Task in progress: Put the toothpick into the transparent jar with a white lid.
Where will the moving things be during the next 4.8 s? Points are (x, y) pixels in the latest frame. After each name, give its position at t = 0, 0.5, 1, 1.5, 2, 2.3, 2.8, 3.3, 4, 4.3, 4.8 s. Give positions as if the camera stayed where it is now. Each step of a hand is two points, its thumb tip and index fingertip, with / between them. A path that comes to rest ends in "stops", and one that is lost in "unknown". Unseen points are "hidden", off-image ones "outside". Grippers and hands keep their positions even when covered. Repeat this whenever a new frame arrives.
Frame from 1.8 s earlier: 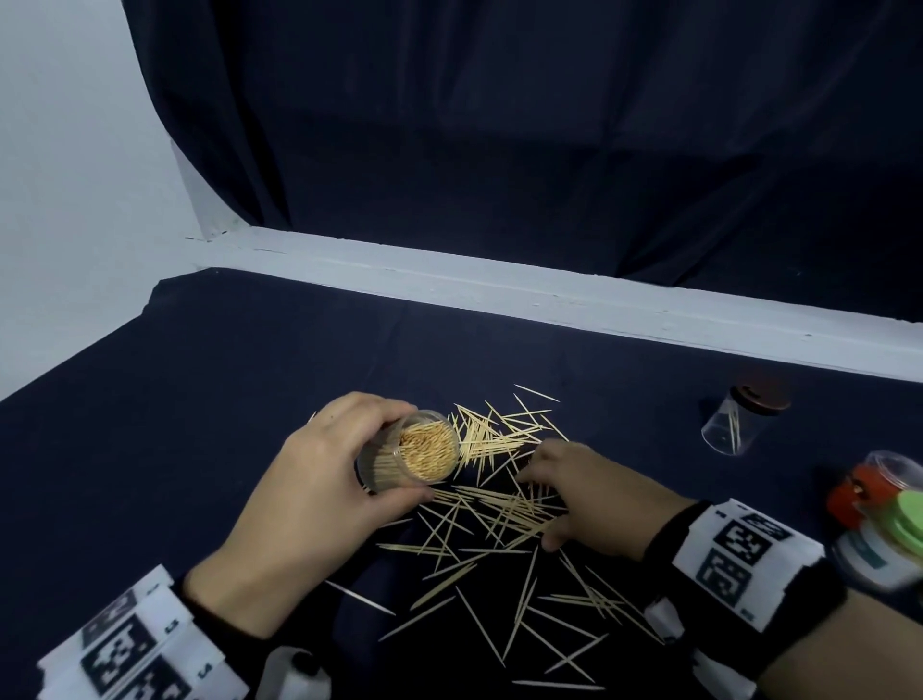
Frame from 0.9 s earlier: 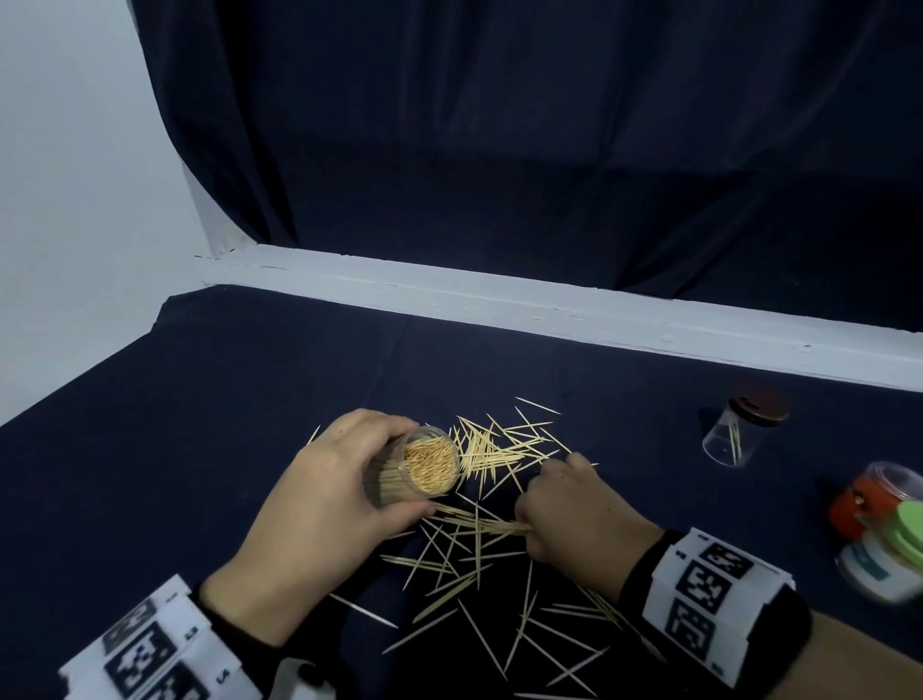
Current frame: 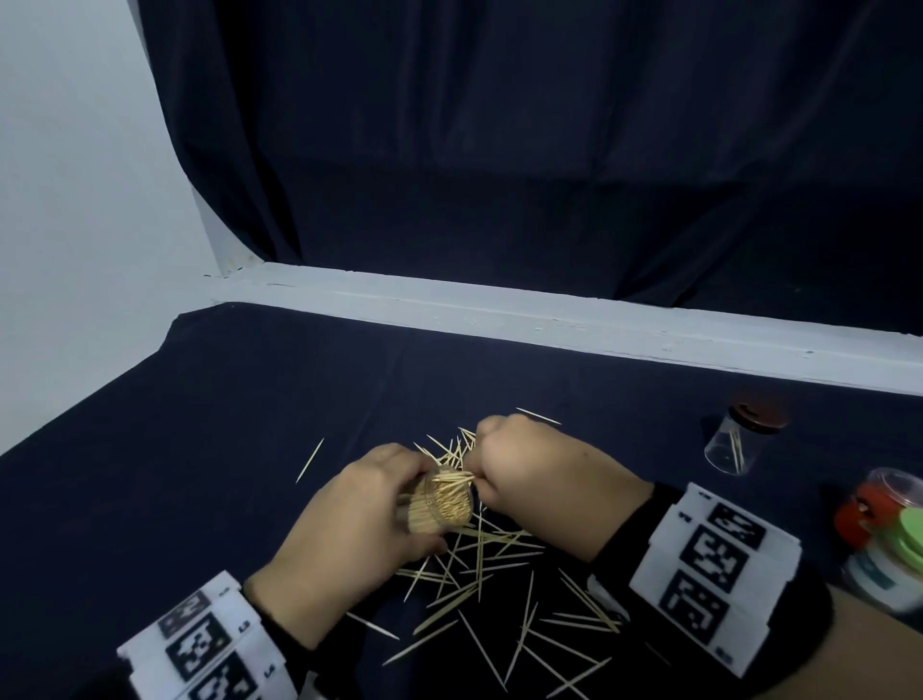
clear jar full of toothpicks: (434, 504) (438, 504) (440, 497) (442, 485) (444, 485) (442, 479) (442, 478) (428, 479) stops
bunch of toothpicks: hidden hidden hidden hidden hidden hidden hidden (484, 536) (461, 531) (451, 539) (496, 478)
left hand: (451, 551)/(447, 475) (461, 558)/(453, 475) (462, 547)/(457, 468) (467, 540)/(460, 463) (464, 536)/(461, 456) (455, 514)/(460, 450) (449, 517)/(455, 450) (436, 521)/(441, 448) (435, 515)/(435, 447) (436, 519)/(436, 447) (444, 524)/(438, 450)
right hand: (479, 469)/(476, 477) (459, 490)/(449, 478) (460, 476)/(453, 464) (454, 476)/(454, 469) (447, 480)/(450, 481) (445, 473)/(454, 452) (464, 441)/(485, 439) (532, 576)/(521, 511) (471, 592)/(455, 503) (477, 555)/(475, 524) (509, 488)/(533, 498)

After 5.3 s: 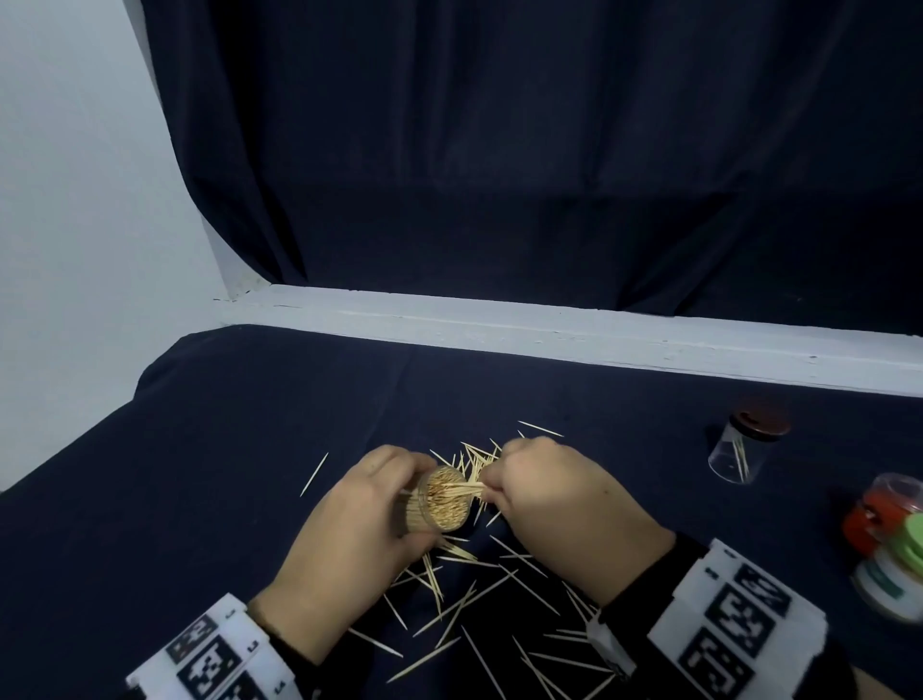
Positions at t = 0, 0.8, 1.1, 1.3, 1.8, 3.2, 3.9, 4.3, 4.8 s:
clear jar full of toothpicks: (436, 502) (439, 499) (444, 499) (448, 499) (449, 501) (753, 531) (728, 529) (737, 531) (771, 552)
white lid: hidden hidden hidden hidden hidden outside (898, 679) (833, 516) (819, 537)
left hand: (445, 549)/(446, 477) (448, 549)/(446, 465) (457, 550)/(454, 472) (462, 550)/(455, 470) (467, 553)/(463, 472) (777, 597)/(759, 496) (749, 595)/(727, 508) (776, 590)/(751, 493) (820, 628)/(797, 535)
right hand: (491, 482)/(490, 495) (464, 477)/(455, 468) (456, 482)/(458, 471) (457, 485)/(458, 481) (447, 484)/(469, 467) outside/(870, 626) (881, 669)/(857, 618) (799, 536)/(800, 448) (795, 561)/(754, 462)

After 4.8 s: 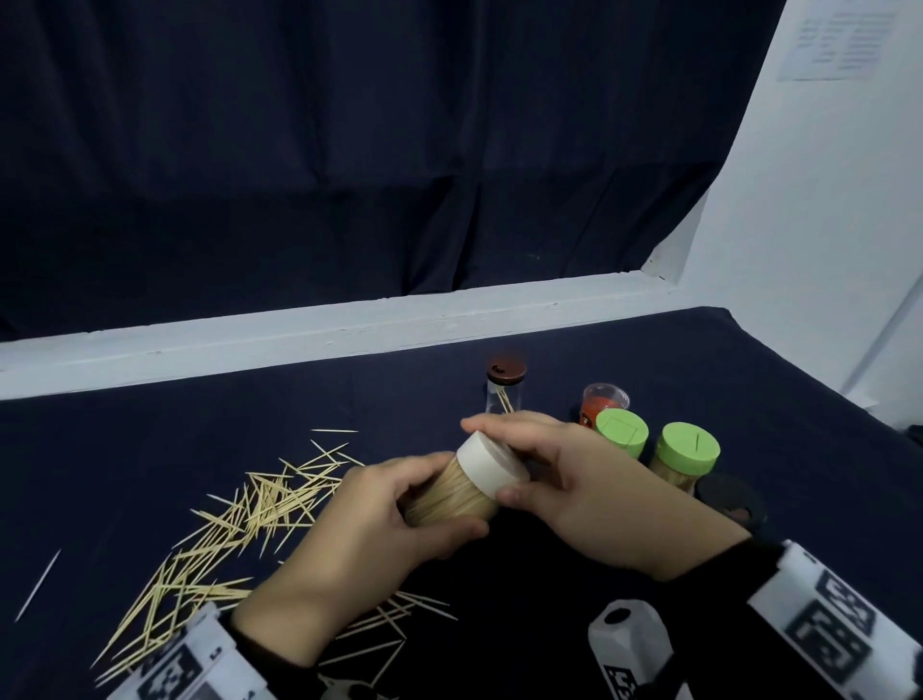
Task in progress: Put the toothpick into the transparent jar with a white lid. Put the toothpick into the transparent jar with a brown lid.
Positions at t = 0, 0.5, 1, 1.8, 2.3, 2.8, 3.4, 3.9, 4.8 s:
clear jar full of toothpicks: (459, 489) (484, 482) (530, 481) (595, 525) (592, 526) (599, 526) (596, 515) stops
white lid: (492, 463) (517, 453) (562, 454) (596, 494) (592, 494) (601, 483) (610, 488) stops
small clear jar with few toothpicks: (505, 395) (505, 395) (505, 395) (505, 395) (497, 386) (460, 398) (312, 493) (163, 492) (82, 588)
brown lid: (506, 369) (506, 369) (506, 369) (506, 369) (495, 364) (462, 361) (346, 467) (436, 493) (451, 507)
bunch of toothpicks: hidden hidden hidden hidden hidden hidden (373, 618) (373, 618) (312, 631)
left hand: (494, 538)/(491, 465) (524, 531)/(510, 456) (569, 527)/(550, 461) (503, 523)/(494, 470) (526, 401)/(477, 354) (479, 392)/(455, 354) (357, 513)/(344, 466) (201, 504)/(166, 472) (122, 596)/(82, 572)
right hand: (495, 486)/(453, 414) (499, 469)/(511, 425) (534, 469)/(542, 431) (582, 512)/(591, 466) (578, 514)/(591, 461) (557, 480)/(593, 425) (314, 481)/(325, 457) (434, 514)/(428, 473) (322, 691)/(305, 601)

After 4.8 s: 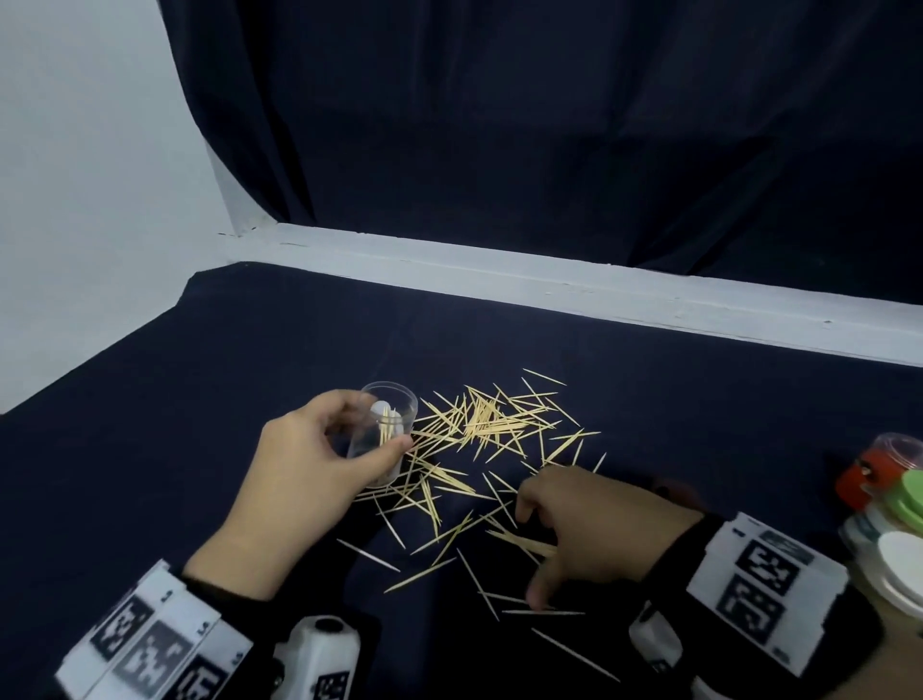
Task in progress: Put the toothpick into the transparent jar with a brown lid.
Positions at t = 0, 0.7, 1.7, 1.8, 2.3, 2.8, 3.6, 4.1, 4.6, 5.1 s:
small clear jar with few toothpicks: (379, 424) (392, 434) (407, 436) (415, 437) (421, 441) (430, 450) (443, 436) (337, 423) (327, 422) (328, 426)
bunch of toothpicks: (525, 544) (529, 532) (501, 531) (500, 521) (505, 494) (534, 461) (474, 434) hidden hidden hidden
bunch of toothpicks: (490, 420) (490, 420) (490, 420) (490, 420) (490, 420) (490, 420) (490, 420) (490, 420) (485, 424) (493, 444)
left hand: (409, 444)/(387, 413) (420, 444)/(394, 411) (433, 459)/(408, 423) (439, 464)/(416, 425) (445, 470)/(420, 431) (450, 484)/(434, 439) (470, 474)/(461, 422) (377, 459)/(354, 419) stops
right hand: (525, 599)/(513, 516) (585, 694)/(582, 601) (520, 523)/(519, 534) (522, 515)/(535, 537) (545, 492)/(543, 500) (557, 463)/(584, 482) (465, 405)/(448, 391) (493, 512)/(494, 482) (504, 396)/(443, 379) (499, 415)/(481, 418)

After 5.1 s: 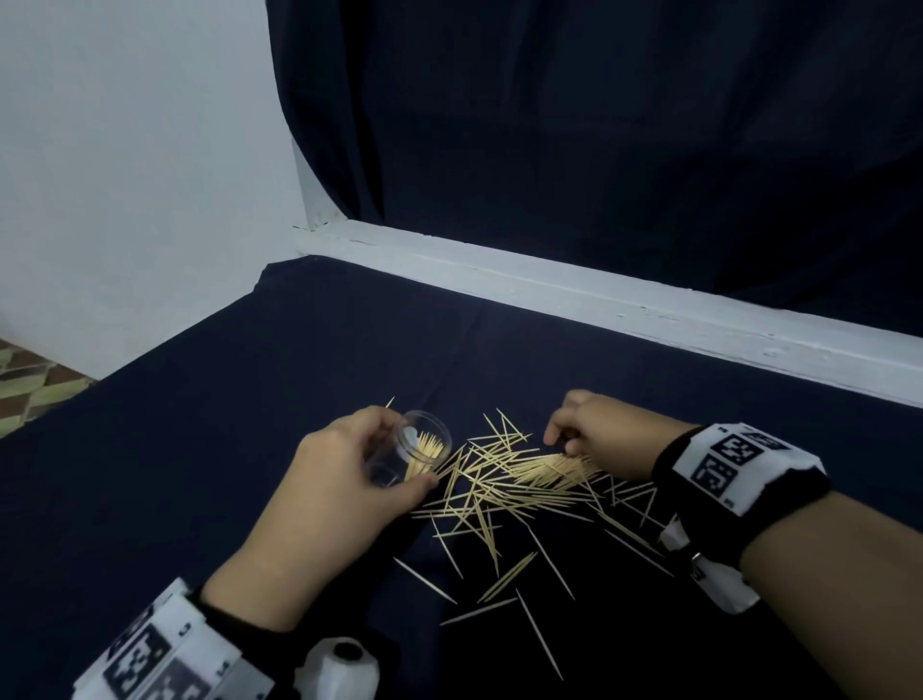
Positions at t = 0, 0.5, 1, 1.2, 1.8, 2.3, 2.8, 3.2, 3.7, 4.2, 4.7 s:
small clear jar with few toothpicks: (408, 449) (417, 453) (435, 460) (437, 462) (452, 466) (445, 466) (467, 473) (468, 467) (467, 454) (425, 440) (411, 442)
bunch of toothpicks: (551, 471) (532, 481) (521, 479) (523, 476) (482, 457) (481, 468) (479, 476) (490, 468) hidden hidden hidden
bunch of toothpicks: hidden hidden hidden hidden hidden hidden hidden hidden (516, 500) (516, 500) (478, 483)
left hand: (440, 484)/(421, 438) (449, 486)/(429, 443) (461, 493)/(447, 447) (461, 496)/(450, 451) (476, 499)/(464, 446) (469, 496)/(459, 448) (483, 499)/(478, 451) (496, 506)/(480, 453) (490, 491)/(476, 440) (451, 473)/(430, 426) (434, 472)/(415, 425)
right hand: (565, 444)/(544, 444) (544, 498)/(540, 468) (564, 473)/(549, 464) (576, 477)/(553, 469) (537, 451)/(515, 461) (541, 471)/(519, 475) (520, 471)/(499, 460) (496, 489)/(482, 434) (492, 417)/(488, 414) (512, 537)/(540, 460) (487, 483)/(491, 466)

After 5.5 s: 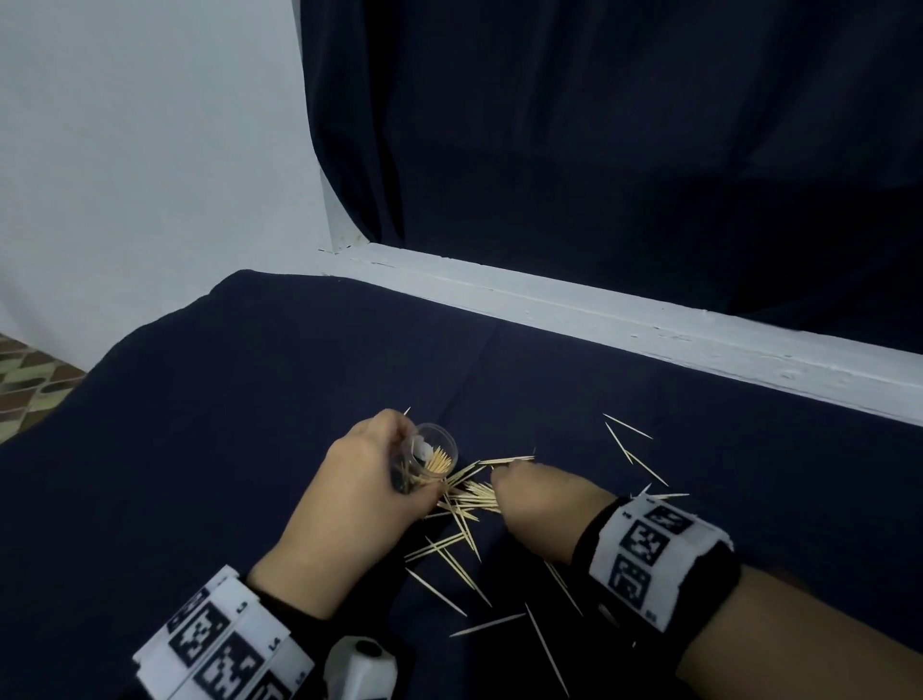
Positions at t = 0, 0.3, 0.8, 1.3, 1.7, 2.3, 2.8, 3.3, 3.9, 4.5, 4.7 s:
small clear jar with few toothpicks: (423, 458) (428, 460) (441, 468) (445, 468) (460, 472) (465, 465) (468, 446) (473, 429) (482, 423) (483, 418) (477, 428)
bunch of toothpicks: (480, 497) (494, 484) (490, 442) (478, 479) (482, 482) (486, 466) hidden hidden hidden hidden hidden
left hand: (444, 484)/(426, 441) (451, 488)/(431, 443) (462, 492)/(446, 450) (458, 493)/(442, 454) (477, 487)/(462, 451) (495, 498)/(470, 445) (489, 479)/(476, 424) (490, 462)/(479, 401) (497, 454)/(488, 388) (490, 453)/(488, 392) (485, 461)/(482, 400)
right hand: (512, 499)/(502, 494) (544, 499)/(523, 487) (528, 459)/(524, 458) (527, 482)/(514, 484) (508, 488)/(493, 455) (494, 448)/(478, 439) (487, 445)/(491, 419) (515, 439)/(484, 420) (531, 427)/(515, 419) (630, 359)/(598, 336) (620, 405)/(645, 382)

